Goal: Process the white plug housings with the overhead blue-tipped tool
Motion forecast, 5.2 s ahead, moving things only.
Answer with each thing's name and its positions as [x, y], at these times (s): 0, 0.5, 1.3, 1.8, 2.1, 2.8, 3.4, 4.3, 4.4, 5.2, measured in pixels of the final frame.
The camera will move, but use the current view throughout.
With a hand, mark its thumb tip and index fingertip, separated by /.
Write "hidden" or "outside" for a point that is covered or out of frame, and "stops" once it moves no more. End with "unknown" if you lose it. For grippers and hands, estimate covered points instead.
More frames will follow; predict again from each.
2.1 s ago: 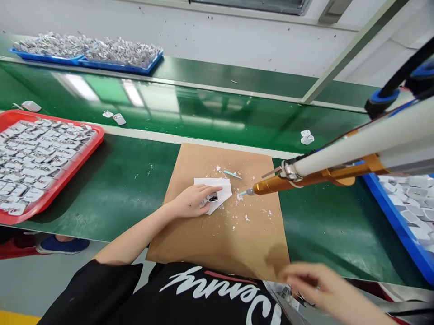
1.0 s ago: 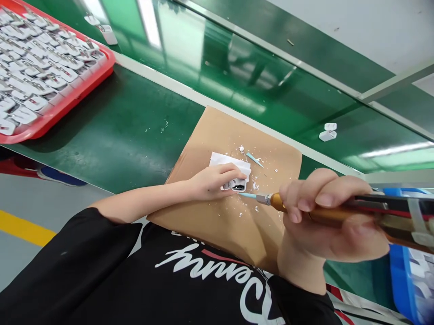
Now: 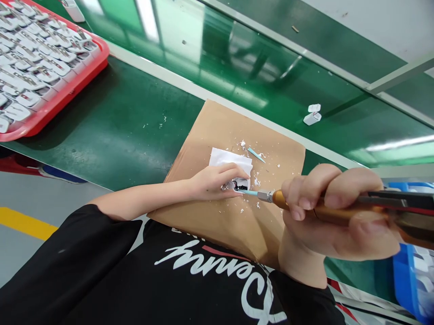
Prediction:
orange blue-tipped overhead tool: [332, 211] [329, 210] [331, 207] [332, 207] [331, 207] [336, 179] [320, 176] [332, 198] stops
white plug housing: [240, 184] [240, 183] [239, 181] [239, 182] [238, 182] [220, 90] [205, 74] stops
white plug housing: [313, 116] [313, 116] [313, 116] [313, 116] [313, 116] [313, 116] [288, 72] [254, 179] stops
left hand: [242, 193]/[247, 181] [241, 193]/[248, 181] [236, 186]/[246, 175] [237, 186]/[250, 177] [237, 186]/[249, 177] [223, 97]/[223, 84] [236, 83]/[242, 75] [251, 185]/[260, 173] [251, 187]/[260, 173] [253, 188]/[262, 174]
right hand: [361, 213]/[336, 212] [359, 213]/[334, 212] [365, 206]/[336, 205] [365, 206]/[336, 204] [363, 206]/[337, 199] [362, 169]/[332, 174] [335, 176]/[322, 181] [371, 192]/[336, 193] [371, 190]/[338, 192] [377, 185]/[339, 193]

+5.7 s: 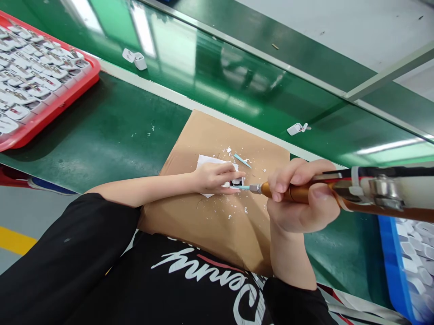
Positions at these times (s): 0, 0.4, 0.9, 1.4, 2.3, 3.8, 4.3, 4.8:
orange blue-tipped overhead tool: [302, 194] [301, 193] [304, 189] [304, 190] [321, 188] [319, 198] [296, 198] [291, 199]
white plug housing: [236, 181] [236, 181] [236, 180] [238, 181] [233, 129] [211, 80] stops
white plug housing: [295, 129] [295, 129] [295, 129] [295, 129] [295, 129] [229, 173] [226, 181] [226, 183]
folded white cloth pad: [214, 172] [214, 172] [214, 172] [214, 172] [214, 172] [224, 179] [234, 180] [231, 180]
left hand: [238, 189]/[243, 177] [237, 189]/[245, 176] [238, 185]/[240, 177] [237, 185]/[245, 174] [228, 134]/[230, 120] [216, 178]/[232, 168] [226, 188]/[235, 178] [227, 188]/[237, 179]
right hand: [314, 177]/[295, 184] [315, 178]/[296, 184] [315, 172]/[298, 177] [313, 171]/[300, 186] [317, 166]/[300, 177] [317, 184]/[291, 188] [313, 189]/[292, 189] [311, 194]/[290, 191]

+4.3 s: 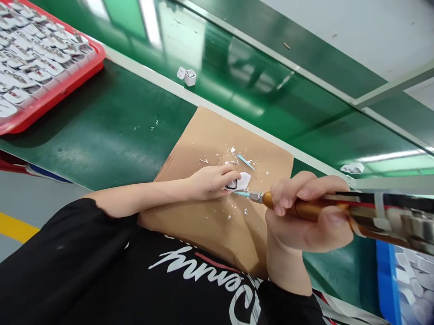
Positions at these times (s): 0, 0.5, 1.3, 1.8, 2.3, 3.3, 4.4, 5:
orange blue-tipped overhead tool: [309, 209] [304, 210] [300, 211] [300, 211] [305, 206] [310, 206] [341, 191] [345, 189]
white plug housing: [231, 183] [232, 185] [231, 189] [231, 189] [237, 185] [241, 185] [246, 103] [231, 92]
white plug housing: [353, 168] [353, 168] [353, 168] [353, 168] [353, 168] [353, 168] [353, 168] [289, 122]
left hand: [228, 188]/[238, 179] [228, 188]/[239, 180] [232, 190]/[241, 182] [233, 191]/[243, 182] [229, 187]/[242, 177] [231, 187]/[236, 179] [243, 106]/[246, 89] [254, 113]/[263, 105]
right hand: [329, 201]/[304, 199] [327, 207]/[304, 201] [324, 204]/[302, 204] [325, 201]/[301, 201] [333, 194]/[305, 201] [332, 192]/[305, 195] [318, 170]/[309, 176] [317, 170]/[307, 178]

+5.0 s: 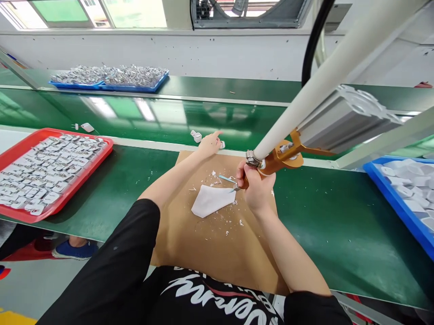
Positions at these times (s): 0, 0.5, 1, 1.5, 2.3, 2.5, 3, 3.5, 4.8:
orange blue-tipped overhead tool: [263, 171] [252, 180] [230, 187] [227, 188] [228, 190] [228, 190] [226, 189] [226, 189] [232, 187]
white plug housing: [221, 144] [205, 185] [205, 191] [203, 197] [198, 195] [197, 195] [196, 195] [194, 194] [186, 192]
left hand: [218, 143]/[223, 136] [203, 187]/[214, 185] [217, 200]/[219, 189] [219, 206]/[222, 196] [220, 206]/[221, 195] [220, 206]/[221, 195] [218, 206]/[221, 194] [219, 206]/[220, 194] [217, 203]/[218, 193]
right hand: [242, 165]/[242, 173] [236, 168]/[237, 178] [230, 176]/[229, 183] [229, 177]/[227, 183] [227, 177]/[231, 188] [227, 177]/[230, 186] [226, 178]/[225, 184] [228, 179]/[224, 183] [233, 173]/[236, 184]

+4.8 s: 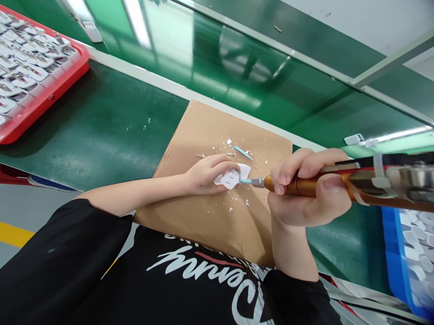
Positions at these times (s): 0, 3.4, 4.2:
orange blue-tipped overhead tool: [305, 187] [317, 164] [340, 181]
white plug housing: [230, 179] [246, 63] [246, 63]
white plug housing: [354, 140] hidden [238, 167]
right hand: [328, 167]/[308, 181] [290, 167]/[280, 164] [308, 175]/[295, 180]

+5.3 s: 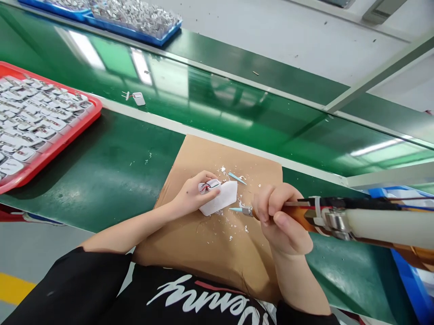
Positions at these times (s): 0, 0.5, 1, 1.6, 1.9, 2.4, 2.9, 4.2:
white plug housing: [212, 185] [219, 196] [225, 203] [227, 206] [227, 206] [227, 206] [226, 205] [219, 207]
left hand: [219, 189]/[216, 182] [221, 203]/[226, 190] [226, 212]/[232, 199] [230, 215]/[232, 200] [229, 214]/[233, 200] [230, 214]/[233, 200] [227, 211]/[235, 200] [228, 210]/[231, 199]

